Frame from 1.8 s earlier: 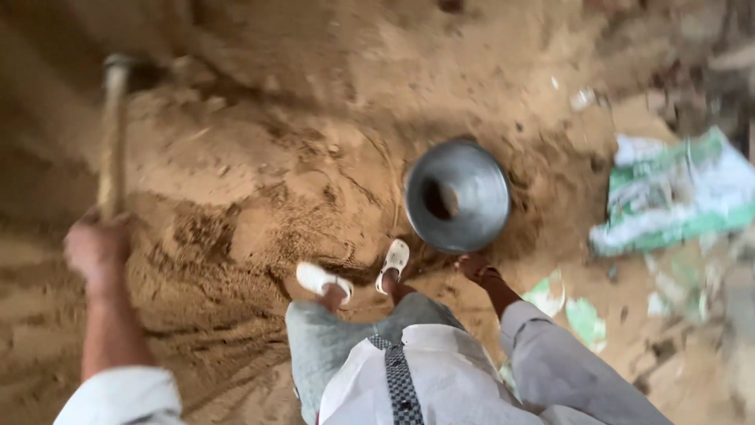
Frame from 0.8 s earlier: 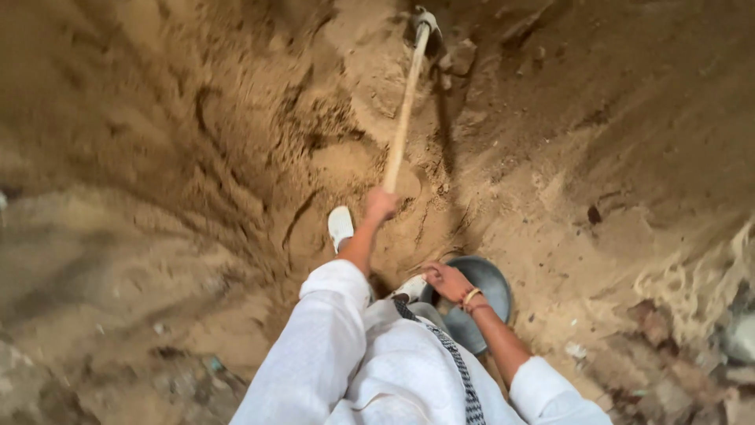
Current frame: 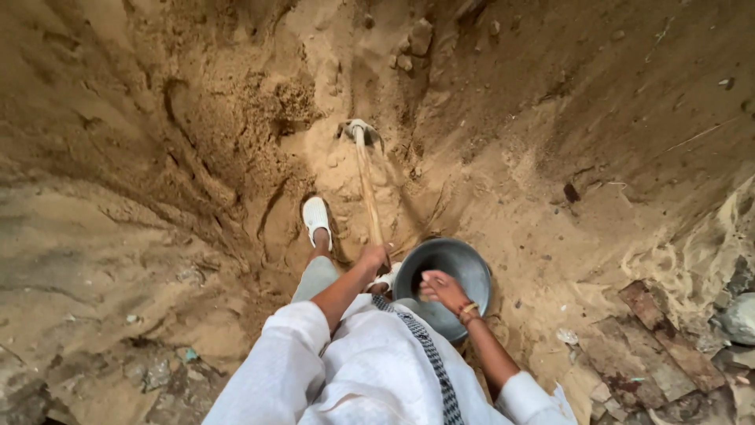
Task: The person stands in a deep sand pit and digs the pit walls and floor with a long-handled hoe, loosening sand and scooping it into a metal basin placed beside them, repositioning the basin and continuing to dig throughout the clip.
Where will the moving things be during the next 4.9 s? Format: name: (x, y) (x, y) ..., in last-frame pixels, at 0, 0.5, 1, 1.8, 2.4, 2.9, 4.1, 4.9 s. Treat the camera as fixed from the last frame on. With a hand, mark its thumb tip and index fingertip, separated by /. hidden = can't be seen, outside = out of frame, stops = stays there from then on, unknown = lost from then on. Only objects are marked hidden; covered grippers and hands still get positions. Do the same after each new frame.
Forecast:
long wooden-handled hoe: (368, 191) (372, 178) (429, 249) (420, 188) (294, 109) (316, 152) (440, 248) (353, 198)
left hand: (390, 243)/(390, 256) (349, 205)/(349, 226) (430, 224)/(430, 232) (427, 156)/(395, 147) (334, 172)/(333, 178) (350, 205)/(348, 211) (439, 241)/(440, 244) (381, 269)/(378, 271)
right hand: (426, 276)/(422, 275) (375, 228)/(375, 236) (469, 369)/(469, 354) (451, 318)/(461, 308) (321, 194)/(317, 176) (335, 221)/(335, 222) (470, 403)/(479, 382) (372, 286)/(378, 274)

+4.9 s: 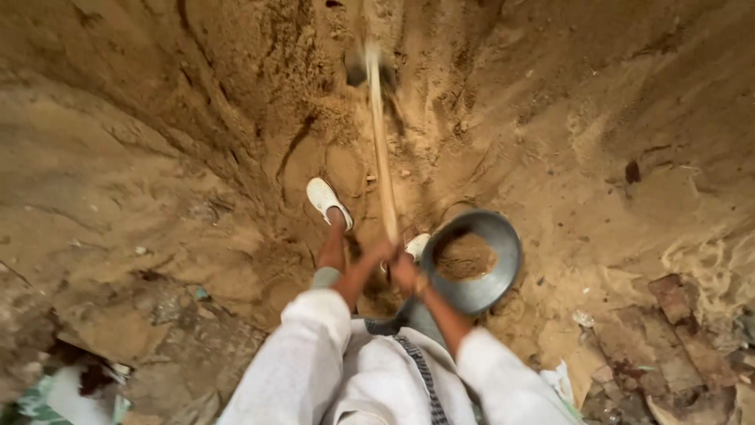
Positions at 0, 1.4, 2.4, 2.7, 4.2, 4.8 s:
long wooden-handled hoe: (381, 148) (473, 308) (293, 226) (269, 211) outside outside
left hand: (404, 234)/(400, 235) (481, 246)/(479, 249) (264, 195)/(262, 199) (252, 188)/(246, 191) unknown
right hand: (390, 250)/(398, 237) outside (447, 290)/(445, 268) (422, 252)/(421, 228) outside outside

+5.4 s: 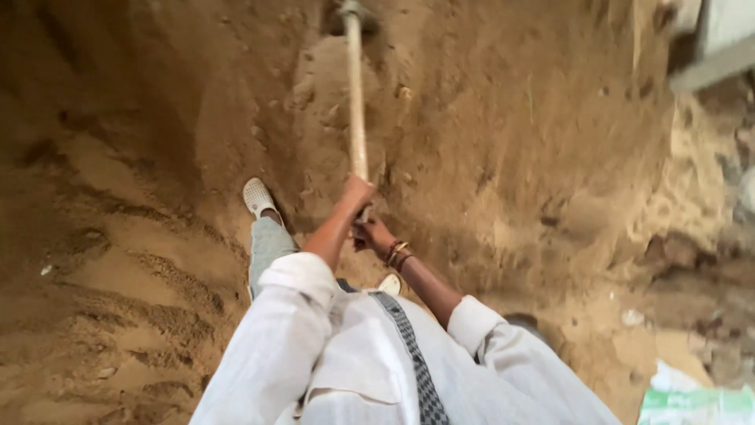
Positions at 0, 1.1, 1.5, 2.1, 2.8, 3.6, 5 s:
long wooden-handled hoe: (356, 112) (349, 135) (333, 132) (286, 119) (337, 132) (335, 87) (306, 177)
left hand: (369, 184)/(361, 184) (366, 199)/(364, 206) (346, 206)/(338, 208) (280, 217)/(269, 207) (321, 280)/(310, 266) (344, 199)/(341, 206) (282, 284)/(284, 282)
right hand: (357, 221)/(354, 224) (468, 270)/(465, 273) (409, 192)/(407, 194) (318, 153)/(324, 161) (318, 160)/(324, 163) (316, 149)/(320, 158) (294, 197)/(299, 206)

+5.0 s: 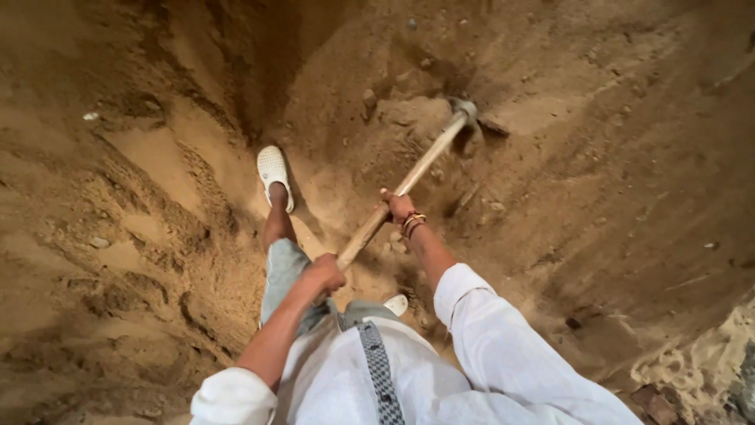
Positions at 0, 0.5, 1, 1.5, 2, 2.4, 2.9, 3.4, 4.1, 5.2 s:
long wooden-handled hoe: (410, 179) (385, 185) (378, 241) (545, 116) (496, 99) (435, 181) (420, 196) (422, 198) (386, 241) (347, 256)
left hand: (337, 277)/(338, 274) (274, 240)/(277, 238) (247, 316)/(251, 302) (412, 225)/(395, 208) (443, 196)/(442, 186) (408, 265)/(401, 273) (392, 286)/(384, 282) (390, 286)/(390, 281) (348, 345)/(340, 332) (211, 334)/(209, 315)
right hand: (382, 188)/(381, 199) (383, 178)/(380, 182) (363, 231)/(363, 237) (528, 106)/(538, 102) (433, 167)/(443, 162) (394, 238)/(406, 229) (379, 249)/(399, 236) (376, 241)/(395, 230) (350, 291)/(378, 279) (338, 238)/(337, 249)

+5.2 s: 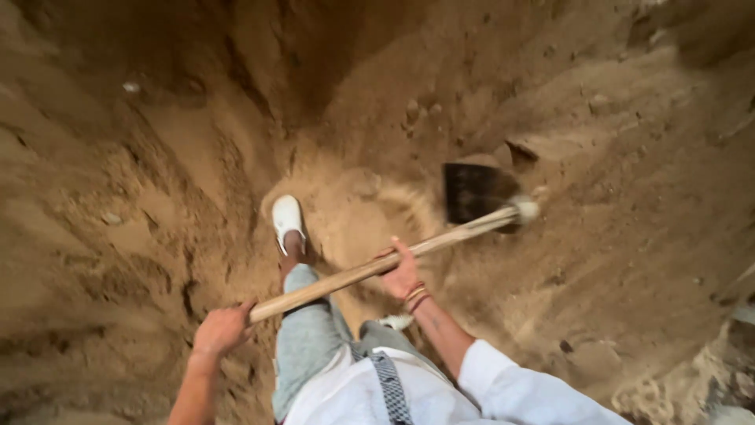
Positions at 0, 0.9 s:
long wooden-handled hoe: (401, 256) outside
left hand: (254, 324)/(252, 304) (399, 138)/(399, 123)
right hand: (395, 238)/(393, 249) outside

